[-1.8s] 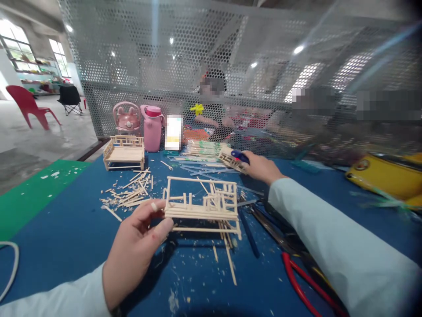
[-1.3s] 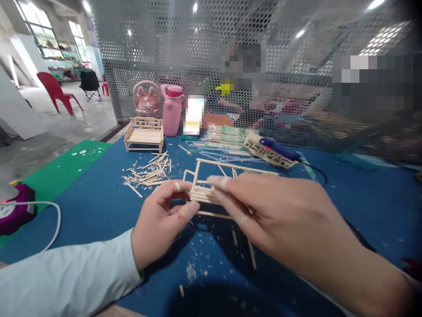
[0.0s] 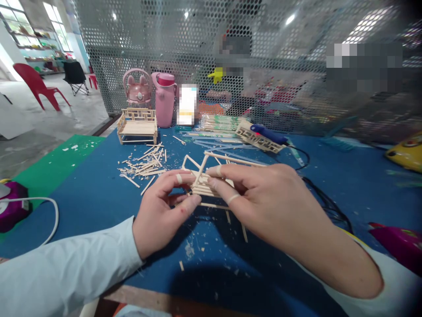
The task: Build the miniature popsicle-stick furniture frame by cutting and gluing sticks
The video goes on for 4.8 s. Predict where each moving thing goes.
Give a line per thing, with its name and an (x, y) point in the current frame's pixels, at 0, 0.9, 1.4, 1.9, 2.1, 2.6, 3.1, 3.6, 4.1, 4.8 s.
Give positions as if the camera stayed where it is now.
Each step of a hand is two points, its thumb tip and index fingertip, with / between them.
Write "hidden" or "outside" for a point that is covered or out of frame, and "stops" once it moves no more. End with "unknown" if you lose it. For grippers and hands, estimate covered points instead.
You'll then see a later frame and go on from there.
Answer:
blue hot glue gun: (268, 134) (268, 134) (268, 134) (268, 134) (268, 134) (268, 134) (268, 134) (262, 136) (326, 120) (256, 168)
miniature stick bench frame with open rails: (218, 180) (223, 180) (224, 189) (201, 162) (200, 162) (201, 163) (201, 163) (201, 163) (201, 163) (198, 164)
bunch of long wooden sticks: (243, 231) (243, 231) (243, 231) (243, 231) (243, 231) (252, 195) (244, 187) stops
left hand: (200, 197)/(201, 182) (198, 194)/(200, 181) (190, 187)/(195, 175) (179, 172)/(169, 160) (177, 178)/(169, 157) (174, 183)/(170, 161) (176, 180)/(167, 160) (176, 181)/(170, 161) (175, 182)/(168, 158) (181, 178)/(175, 160)
right hand: (216, 178)/(207, 183) (216, 181)/(206, 174) (251, 203)/(252, 196) (218, 165)/(222, 168) (220, 176)/(221, 168) (237, 186)/(237, 189) (282, 138)/(281, 126) (266, 151)/(260, 141) (278, 137)/(292, 132) (254, 189)/(236, 191)

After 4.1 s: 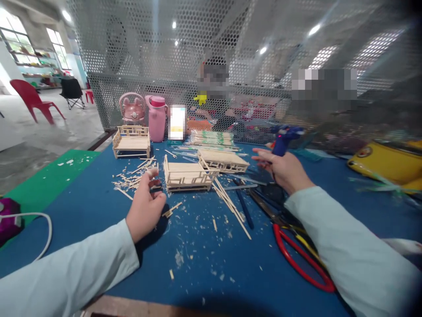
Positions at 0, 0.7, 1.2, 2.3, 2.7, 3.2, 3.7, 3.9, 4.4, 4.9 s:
blue hot glue gun: (285, 139) (230, 180) (231, 187) (233, 189) (233, 189) (240, 189) (237, 186) (236, 190) (239, 184) (235, 186)
left hand: (165, 194)/(159, 172) (171, 190)/(166, 173) (172, 180)/(168, 177) (177, 185)/(167, 185) stops
right hand: (252, 153)/(263, 148) (227, 197)/(217, 200) (227, 200)/(220, 203) (231, 201)/(231, 214) (232, 201)/(235, 215) (234, 200)/(239, 210) (271, 180)/(224, 196) (264, 173)/(222, 197) (265, 173)/(234, 189) (258, 178)/(237, 187)

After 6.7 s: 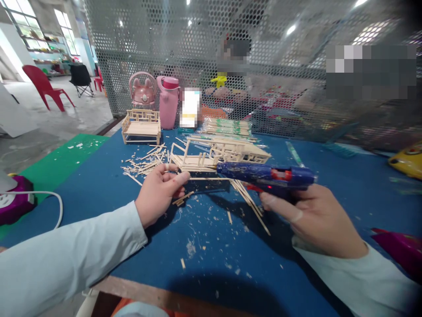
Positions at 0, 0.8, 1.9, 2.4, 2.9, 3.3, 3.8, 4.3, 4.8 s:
blue hot glue gun: (267, 176) (273, 183) (265, 178) (264, 175) (249, 168) (249, 166) (250, 167) (249, 170) (248, 173)
right hand: (253, 192)/(249, 179) (255, 192)/(244, 182) (250, 187)/(240, 186) (249, 186)/(236, 184) (238, 178)/(229, 185) (237, 174)/(230, 186) (240, 177)/(236, 189) unknown

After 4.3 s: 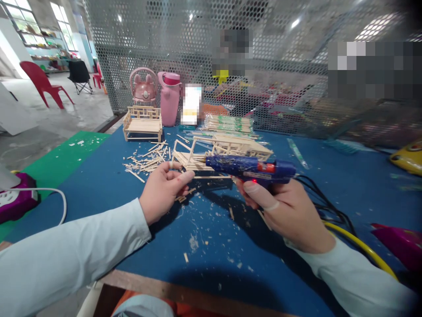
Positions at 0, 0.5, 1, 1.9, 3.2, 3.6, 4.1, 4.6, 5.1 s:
blue hot glue gun: (252, 166) (251, 169) (268, 168) (302, 165) (297, 141) (307, 155) (293, 160) (299, 157) (306, 159)
miniature stick bench frame with open rails: (203, 160) (202, 161) (204, 161) (202, 158) (210, 169) stops
miniature stick frame with lattice sides: (242, 148) (242, 148) (242, 148) (242, 148) (279, 145) (296, 156) (283, 160) (294, 161) (286, 135)
left hand: (199, 171)/(183, 169) (198, 171)/(182, 169) (198, 172)/(182, 169) (189, 163)/(174, 160) (187, 182)/(180, 183) (188, 182)/(181, 183) (188, 183)/(182, 183) (187, 188)/(181, 186) (188, 187)/(181, 187)

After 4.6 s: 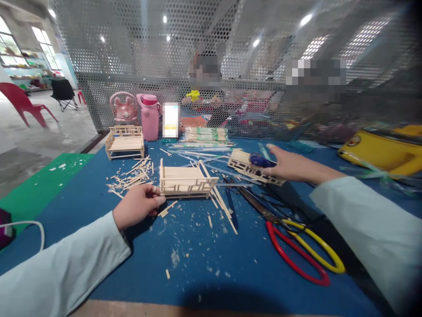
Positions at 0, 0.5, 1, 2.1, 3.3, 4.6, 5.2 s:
blue hot glue gun: (262, 162) (267, 164) (272, 166) stops
miniature stick frame with lattice sides: (254, 168) (264, 174) stops
left hand: (168, 202)/(162, 201) (168, 200)/(162, 202) (165, 198)/(162, 201) (166, 198)/(163, 202) (146, 145)/(147, 159) (146, 162)/(135, 175) (126, 171)/(128, 168)
right hand: (258, 167)/(263, 151) (236, 164)/(230, 164) (209, 160)/(208, 159) (207, 142)/(207, 138) (209, 186)/(212, 171) (231, 170)/(235, 188) (219, 179)/(214, 167)

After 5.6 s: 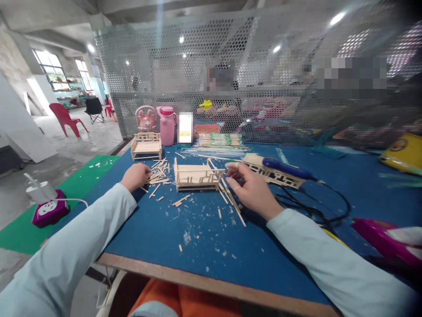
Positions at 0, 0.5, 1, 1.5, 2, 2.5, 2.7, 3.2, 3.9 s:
short wooden stick: hidden hidden hidden hidden hidden hidden hidden (195, 188) (230, 177)
left hand: (150, 174)/(150, 177) (158, 175)/(157, 178) (161, 176)/(165, 178) (162, 173)/(162, 175) (159, 167)/(154, 170) (147, 162)/(153, 158) (149, 166)/(154, 159) (194, 193)/(192, 203) (195, 218)/(181, 224)
right hand: (228, 177)/(224, 168) (227, 177)/(223, 169) (231, 172)/(228, 166) (229, 174)/(226, 167) (229, 175)/(226, 168) (231, 174)/(226, 168) (232, 174)/(227, 167) (208, 189)/(203, 188) (235, 162)/(234, 175)

